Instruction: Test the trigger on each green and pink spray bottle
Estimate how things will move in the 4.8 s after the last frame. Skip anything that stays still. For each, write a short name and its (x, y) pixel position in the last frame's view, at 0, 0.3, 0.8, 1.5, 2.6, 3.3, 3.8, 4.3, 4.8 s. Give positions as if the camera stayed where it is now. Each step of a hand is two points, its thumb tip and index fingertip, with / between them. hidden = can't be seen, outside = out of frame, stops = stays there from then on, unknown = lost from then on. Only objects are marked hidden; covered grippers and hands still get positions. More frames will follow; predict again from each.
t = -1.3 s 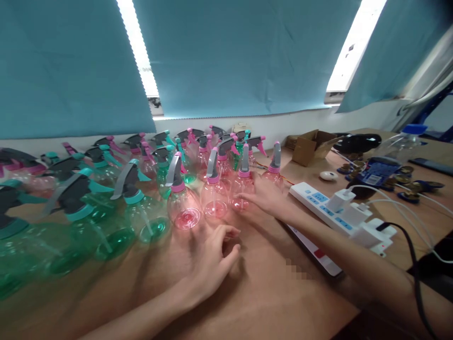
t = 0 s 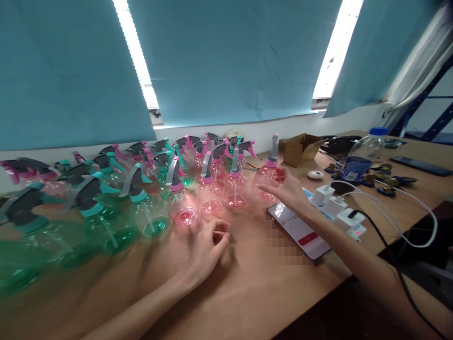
pink spray bottle with grey trigger head: (270, 177) (241, 225) (157, 280) (116, 291) (110, 296) (110, 296) (108, 296) hidden hidden
left hand: (229, 234)/(229, 230) (216, 239)/(219, 227) (165, 252)/(159, 220) (131, 254)/(144, 230) (136, 258)/(128, 254) (135, 256)/(122, 256) (136, 257)/(121, 258) unknown
right hand: (258, 186)/(270, 172) (230, 248)/(239, 214) (142, 324)/(153, 267) (179, 296)/(177, 252) (176, 299)/(178, 252) stops

